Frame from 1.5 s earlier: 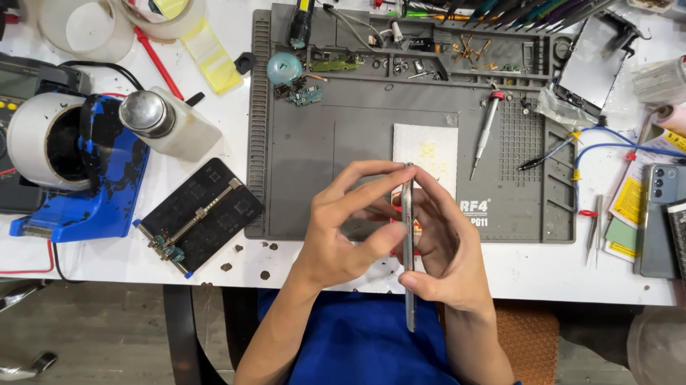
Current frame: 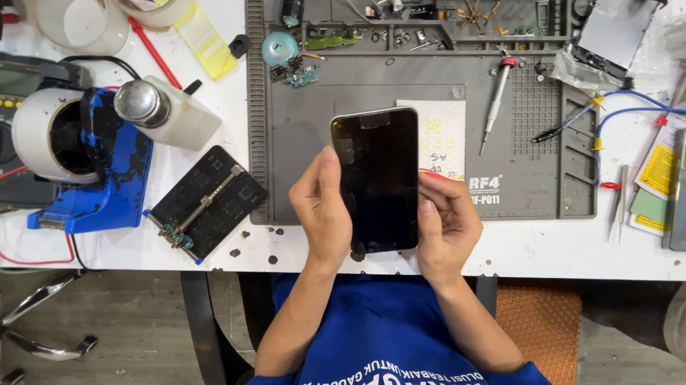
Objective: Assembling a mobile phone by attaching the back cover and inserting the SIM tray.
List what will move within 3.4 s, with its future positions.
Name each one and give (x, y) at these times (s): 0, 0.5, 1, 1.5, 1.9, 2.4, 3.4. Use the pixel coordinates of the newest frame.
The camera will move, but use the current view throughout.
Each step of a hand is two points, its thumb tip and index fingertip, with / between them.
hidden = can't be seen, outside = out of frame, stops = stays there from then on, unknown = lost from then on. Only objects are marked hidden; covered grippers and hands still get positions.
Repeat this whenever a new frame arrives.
light blue smartphone: (376, 180) (390, 185) (395, 184) (397, 190) (398, 190) (406, 187) (417, 206)
left hand: (331, 159)/(356, 172) (345, 162)/(369, 164) (344, 157)/(374, 153) (336, 155)/(369, 146) (341, 162)/(363, 139) (362, 180)/(363, 151) (386, 196)/(415, 192)
right hand: (429, 201)/(428, 179) (382, 233)/(414, 159) (424, 211)/(412, 159) (432, 188)/(392, 169) (429, 183)/(383, 174) (440, 190)/(400, 168) (436, 180)/(462, 129)

